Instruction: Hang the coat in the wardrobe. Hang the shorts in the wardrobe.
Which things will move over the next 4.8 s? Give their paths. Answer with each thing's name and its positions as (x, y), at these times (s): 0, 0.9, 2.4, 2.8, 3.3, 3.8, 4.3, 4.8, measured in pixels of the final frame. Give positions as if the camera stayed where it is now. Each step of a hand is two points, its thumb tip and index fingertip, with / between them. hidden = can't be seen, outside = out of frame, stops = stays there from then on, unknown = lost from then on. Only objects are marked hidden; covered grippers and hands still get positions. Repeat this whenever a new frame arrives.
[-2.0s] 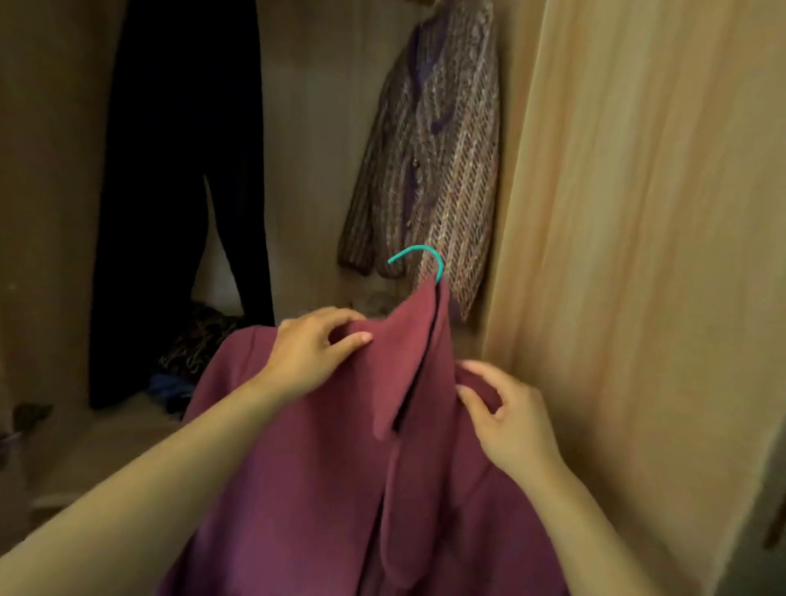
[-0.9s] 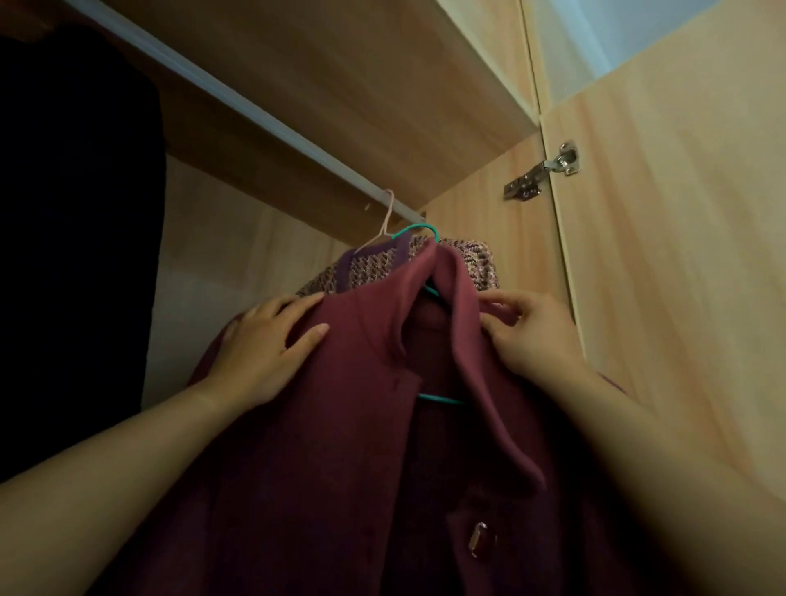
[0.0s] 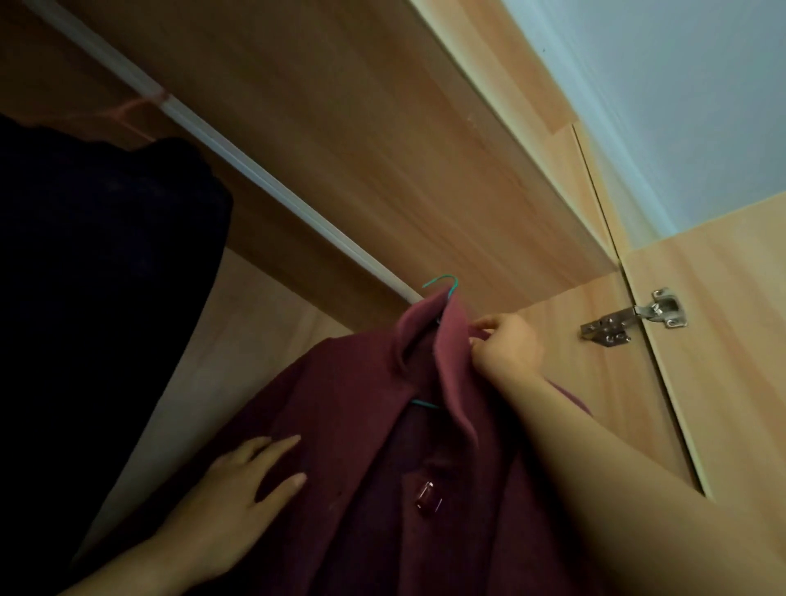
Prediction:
maroon coat on teal hanger: (399, 485) (395, 539) hidden hidden hidden hidden hidden hidden
left hand: (300, 477)/(307, 424) (316, 548)/(336, 480) unknown
right hand: (472, 337)/(467, 325) (467, 377)/(471, 364) unknown

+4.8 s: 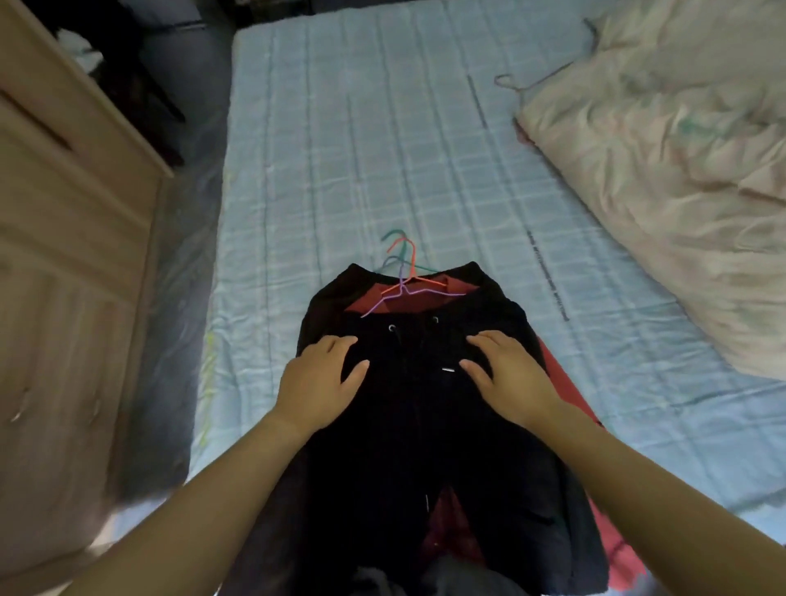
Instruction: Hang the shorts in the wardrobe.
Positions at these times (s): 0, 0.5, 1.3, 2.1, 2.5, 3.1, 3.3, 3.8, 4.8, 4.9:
black drawstring pants on purple hanger: (430, 442) (430, 442) (427, 407) (425, 456) (439, 553) outside outside hidden hidden hidden
left hand: (365, 360)/(353, 336) (367, 315)/(355, 308) (371, 317)/(371, 318) (359, 335)/(364, 336) (331, 411)/(340, 390) outside unknown
right hand: (464, 361)/(471, 336) (452, 300)/(454, 282) (455, 309)/(452, 311) (506, 360)/(497, 343) (562, 437)/(551, 405) outside unknown

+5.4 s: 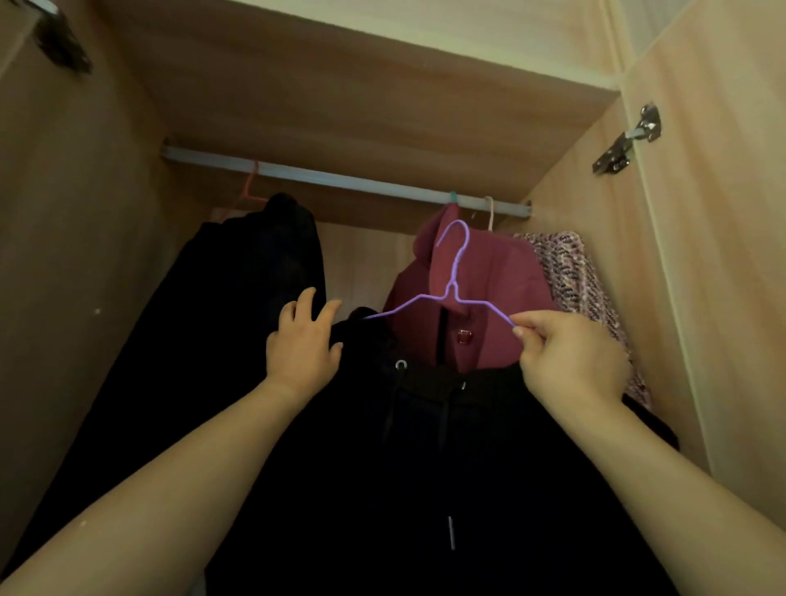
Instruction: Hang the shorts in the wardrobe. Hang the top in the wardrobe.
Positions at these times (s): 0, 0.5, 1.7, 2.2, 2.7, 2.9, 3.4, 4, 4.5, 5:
black drawstring pants on purple hanger: (442, 492) (367, 428) (318, 325) (325, 329) (295, 335) (294, 359) outside stops
left hand: (339, 343)/(332, 297) (272, 314)/(268, 253) (248, 236)/(259, 230) (245, 235)/(253, 223) (236, 236)/(244, 215) (241, 262)/(240, 224) (232, 402)/(230, 352) outside unknown
right hand: (519, 324)/(507, 312) (415, 286)/(412, 278) (334, 222)/(328, 218) (326, 227)/(337, 204) (280, 227)/(296, 204) (282, 254)/(308, 217) (291, 395)/(318, 341) outside unknown

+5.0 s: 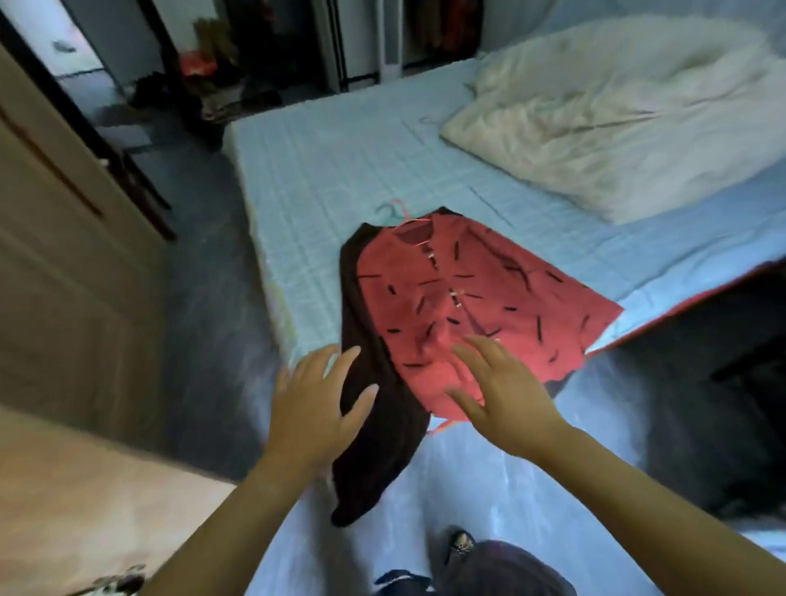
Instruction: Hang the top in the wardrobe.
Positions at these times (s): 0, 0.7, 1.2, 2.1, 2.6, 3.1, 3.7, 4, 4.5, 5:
red top with black dashes on orange hanger: (461, 307) (461, 307) (461, 307) (438, 295) (453, 258) (475, 254) (406, 395) (297, 570) outside hidden
left hand: (372, 385)/(355, 357) (427, 225)/(414, 224) (398, 191)/(385, 201) (382, 239)/(372, 242) (401, 199)/(396, 202) (397, 215)/(394, 209) (256, 441)/(239, 460) outside unknown
right hand: (446, 386)/(454, 357) (481, 219)/(484, 222) (449, 194)/(450, 198) (432, 218)/(429, 218) (447, 179)/(438, 183) (455, 172)/(441, 174) (337, 315)/(318, 314) (186, 468)/(163, 451) outside unknown

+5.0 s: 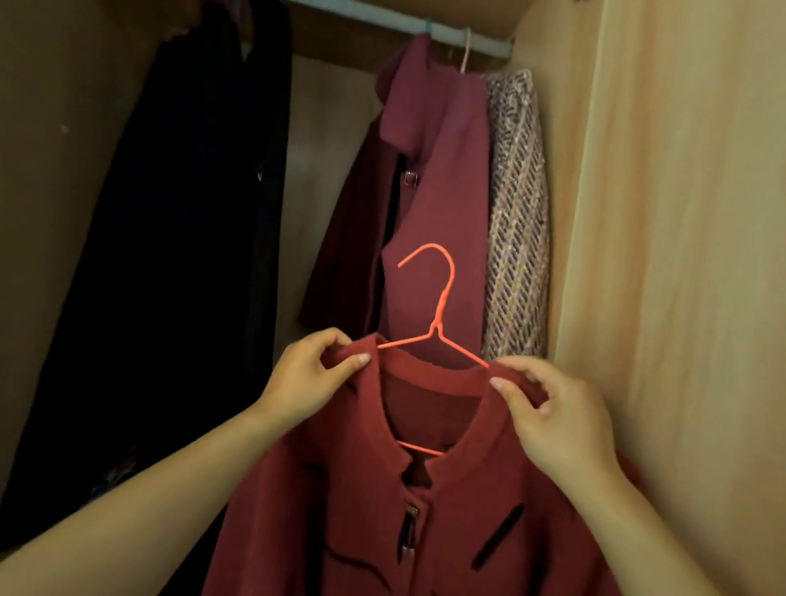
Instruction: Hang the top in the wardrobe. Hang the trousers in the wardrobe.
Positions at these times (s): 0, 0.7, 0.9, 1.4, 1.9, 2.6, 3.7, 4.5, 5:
red top with black dashes on orange hanger: (411, 504) (381, 240) (372, 214) (365, 178) (377, 162) (374, 168) (361, 210) (361, 210) hidden
left hand: (369, 359)/(353, 361) (349, 113)/(342, 84) (318, 89)/(319, 44) (280, 6)/outside (282, 14)/(294, 23) (290, 52)/(300, 55) (315, 179)/(319, 142) (312, 498)/(343, 453) outside
right hand: (495, 381)/(494, 365) (436, 113)/(434, 108) (424, 92)/(424, 86) (412, 56)/(415, 50) (424, 39)/(425, 31) (392, 91)/(398, 70) (377, 176)/(415, 139) (361, 511)/(406, 488) unknown

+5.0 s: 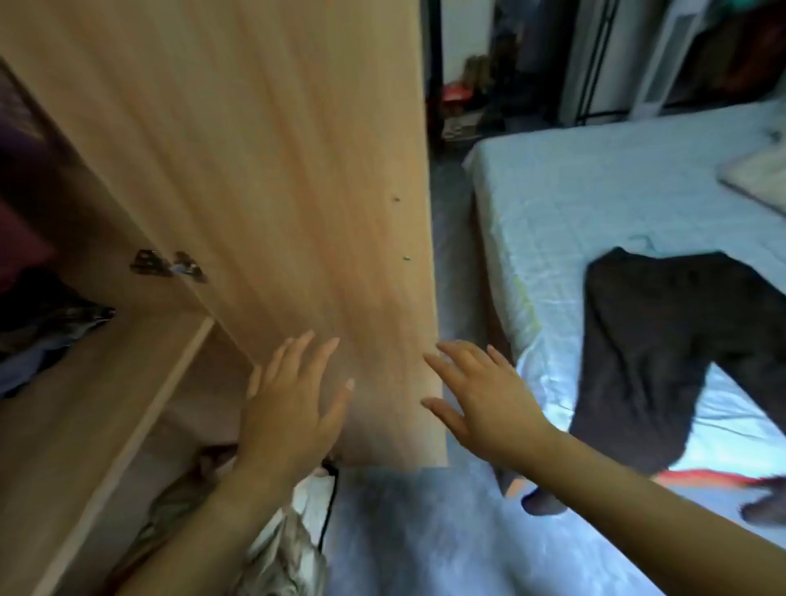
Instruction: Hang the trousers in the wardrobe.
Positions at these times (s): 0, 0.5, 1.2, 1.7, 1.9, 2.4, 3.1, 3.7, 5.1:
dark brown trousers on teal hanger: (669, 338) (669, 338) (669, 338) (669, 338) (669, 338) (661, 324) (703, 290) outside (428, 527)
left hand: (350, 381)/(335, 345) outside (725, 245)/(694, 245) (678, 218)/(658, 223) (664, 222)/(649, 227) (631, 257)/(621, 256) (683, 209)/(675, 222) (751, 177)/(732, 192) (319, 560)/(290, 562)
right hand: (423, 397)/(431, 365) outside outside (727, 223)/(724, 221) (701, 232)/(697, 229) (684, 255)/(678, 253) (749, 228)/(744, 229) outside (454, 390)/(413, 356)

